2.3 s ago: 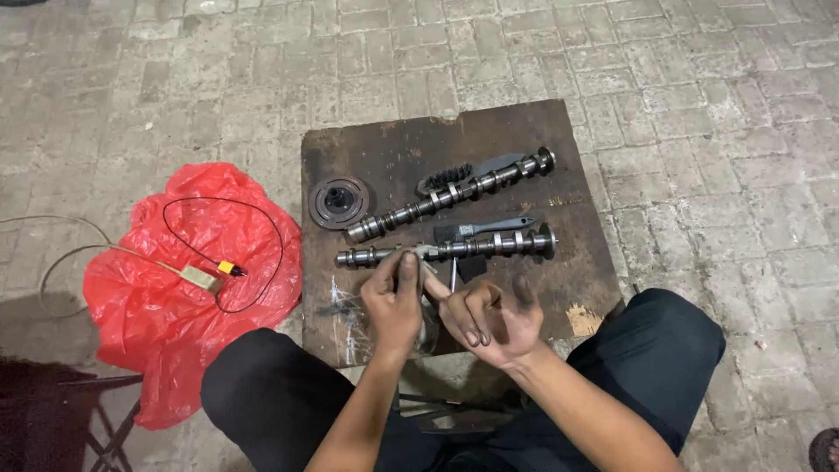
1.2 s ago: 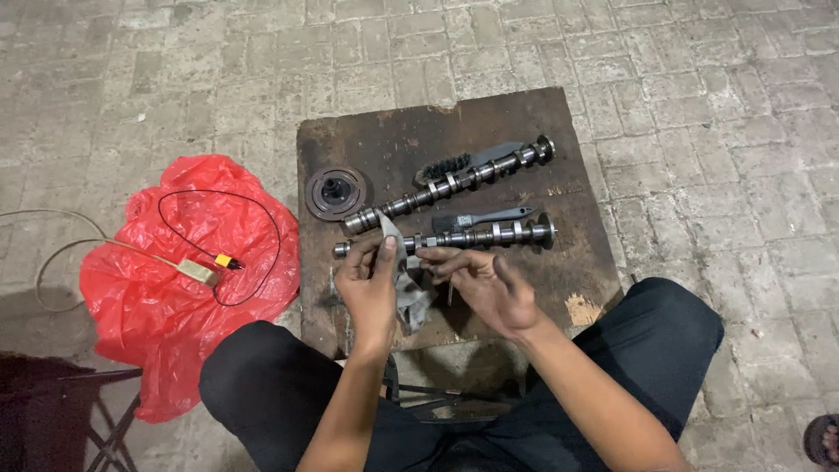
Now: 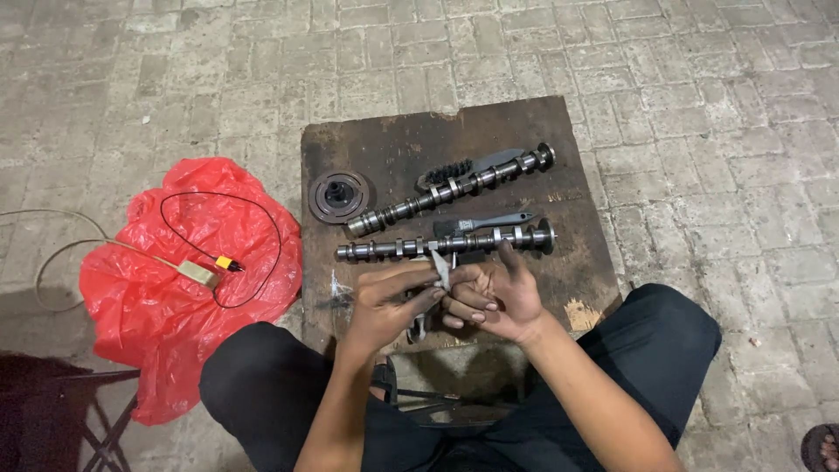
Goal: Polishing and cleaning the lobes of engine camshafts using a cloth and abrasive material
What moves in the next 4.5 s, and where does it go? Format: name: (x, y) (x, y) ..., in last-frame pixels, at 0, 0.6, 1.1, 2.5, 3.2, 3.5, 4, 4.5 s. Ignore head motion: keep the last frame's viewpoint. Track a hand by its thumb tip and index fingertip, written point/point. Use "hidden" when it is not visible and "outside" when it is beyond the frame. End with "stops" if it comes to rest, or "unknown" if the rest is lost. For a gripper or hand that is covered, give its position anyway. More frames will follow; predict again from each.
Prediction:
grey cloth rag: (439, 275) (436, 279) (428, 297) (425, 290) (467, 272) (442, 275) (449, 266) (439, 256)
left hand: (439, 288)/(440, 276) (434, 276)/(449, 285) (429, 276)/(430, 274) (397, 247)/(403, 228) (465, 303)/(466, 267) (433, 273)/(434, 265) (456, 272)/(449, 283) (455, 276)/(453, 265)
right hand: (516, 243)/(448, 276) (502, 255)/(452, 280) (510, 247)/(433, 288) (444, 290)/(444, 285) (472, 247)/(471, 237) (449, 290)/(451, 237) (471, 263)/(472, 258) (432, 290)/(435, 267)

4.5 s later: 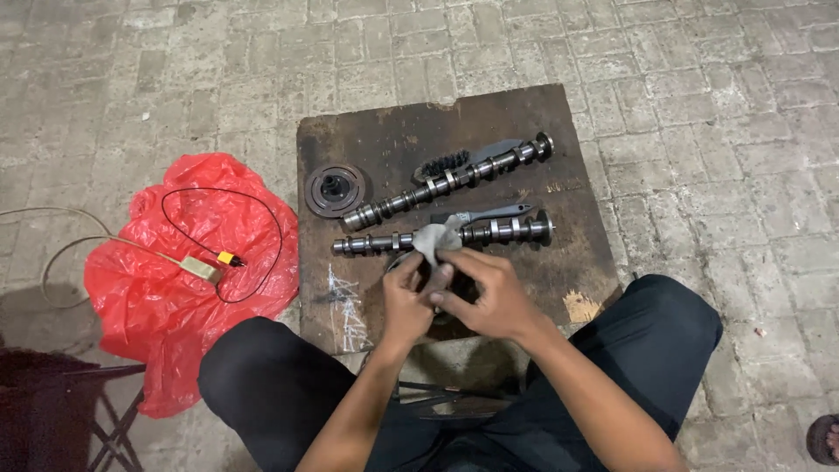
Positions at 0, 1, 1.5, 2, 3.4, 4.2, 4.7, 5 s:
grey cloth rag: (435, 249) (437, 284) (451, 273) (446, 271) (432, 277) stops
left hand: (452, 269)/(450, 257) (413, 260)/(431, 260) (448, 298)/(457, 279) (450, 286)/(462, 269) (451, 275)/(443, 264) (457, 280)/(443, 279) (447, 280)/(438, 287) (432, 257)/(434, 260)
right hand: (428, 283)/(431, 260) (463, 288)/(441, 280) (497, 234)/(412, 253) (443, 279)/(428, 259) (453, 258)/(474, 237) (450, 267)/(470, 241) (451, 265)/(455, 257) (446, 269)/(456, 246)

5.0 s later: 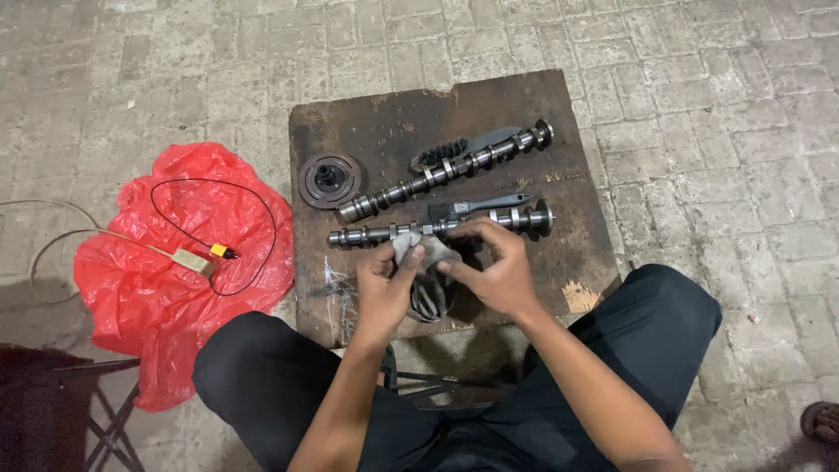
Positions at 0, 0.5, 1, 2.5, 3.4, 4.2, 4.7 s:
grey cloth rag: (427, 269) (429, 277) (432, 277) (440, 257) (444, 262) (440, 258) (442, 255)
left hand: (426, 247)/(427, 250) (420, 253)/(427, 242) (421, 247)/(433, 248) (408, 249)/(416, 260) (423, 280)/(442, 276) (453, 271)/(451, 253) (462, 276)/(452, 247)
right hand: (440, 259)/(450, 236) (432, 267)/(458, 284) (433, 285)/(446, 277) (440, 263)/(441, 283) (436, 282)/(440, 208) (442, 245)/(436, 249) (447, 258)/(520, 194)

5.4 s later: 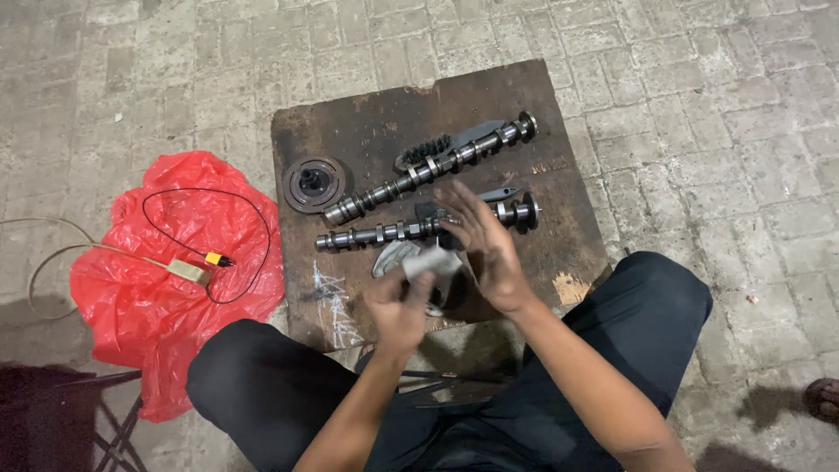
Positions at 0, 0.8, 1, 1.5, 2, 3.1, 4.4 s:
grey cloth rag: (426, 267) (408, 252) (416, 257) (424, 262) (385, 251) (397, 262) (419, 278)
left hand: (437, 268)/(438, 258) (395, 260)/(421, 252) (416, 266)/(423, 268) (417, 264)/(419, 259) (331, 248)/(341, 242) (379, 232)/(390, 232) (393, 244)/(394, 229)
right hand: (498, 256)/(453, 177) (437, 326)/(408, 241) (441, 337)/(406, 258) (420, 362)/(393, 270) (454, 351)/(401, 294) (397, 350)/(418, 328) (434, 258)/(428, 249)

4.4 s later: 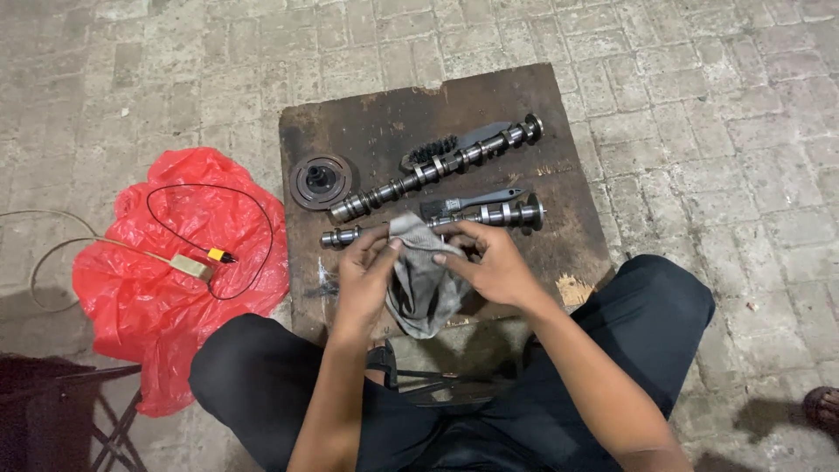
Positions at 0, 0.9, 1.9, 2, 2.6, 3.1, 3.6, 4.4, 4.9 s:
grey cloth rag: (422, 275) (441, 245) (351, 241) (306, 242) (407, 246) (414, 259) (395, 255) (407, 249) (413, 254)
left hand: (397, 242)/(398, 227) (432, 262)/(420, 223) (340, 253)/(320, 240) (300, 263)/(264, 246) (409, 244)/(403, 236) (410, 245)/(401, 215) (382, 244)/(389, 234) (413, 247)/(417, 243) (394, 250)/(404, 235)
right hand: (438, 255)/(433, 246) (489, 234)/(440, 201) (590, 197)/(480, 175) (586, 200)/(472, 179) (572, 234)/(446, 197) (475, 329)/(421, 238) (432, 359)/(406, 237) (473, 312)/(436, 207) (458, 320)/(430, 211)

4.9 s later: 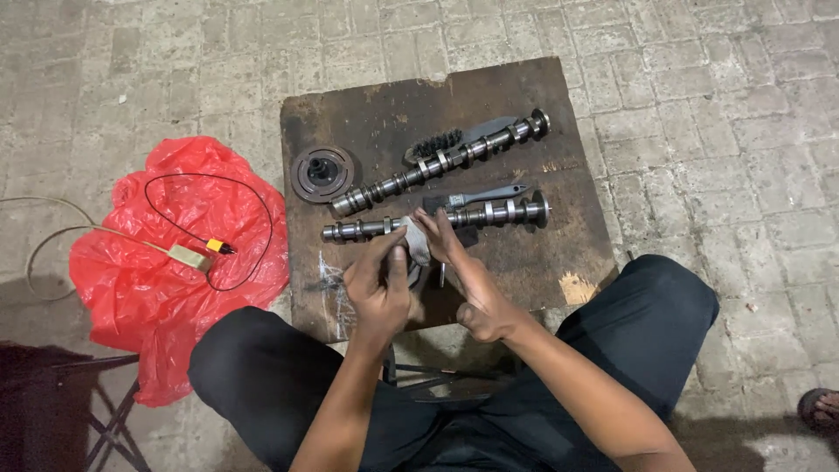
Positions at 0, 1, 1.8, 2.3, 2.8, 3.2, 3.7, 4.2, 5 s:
grey cloth rag: (416, 252) (418, 262) (378, 263) (419, 251) (406, 262) (418, 258) (400, 258) (396, 254) (411, 249)
left hand: (396, 247)/(407, 232) (431, 250)/(431, 252) (418, 241)/(431, 262) (400, 241)/(412, 262) (441, 256)/(442, 273) (395, 242)/(406, 265) (369, 234)/(390, 252) (372, 229)/(388, 242) (415, 247)/(416, 247)
right hand: (462, 321)/(434, 208) (459, 321)/(434, 209) (443, 352)/(431, 216) (452, 353)/(426, 222) (493, 302)/(448, 200) (458, 346)/(422, 221) (464, 341)/(418, 226) (480, 313)/(427, 215) (472, 315)/(431, 214)

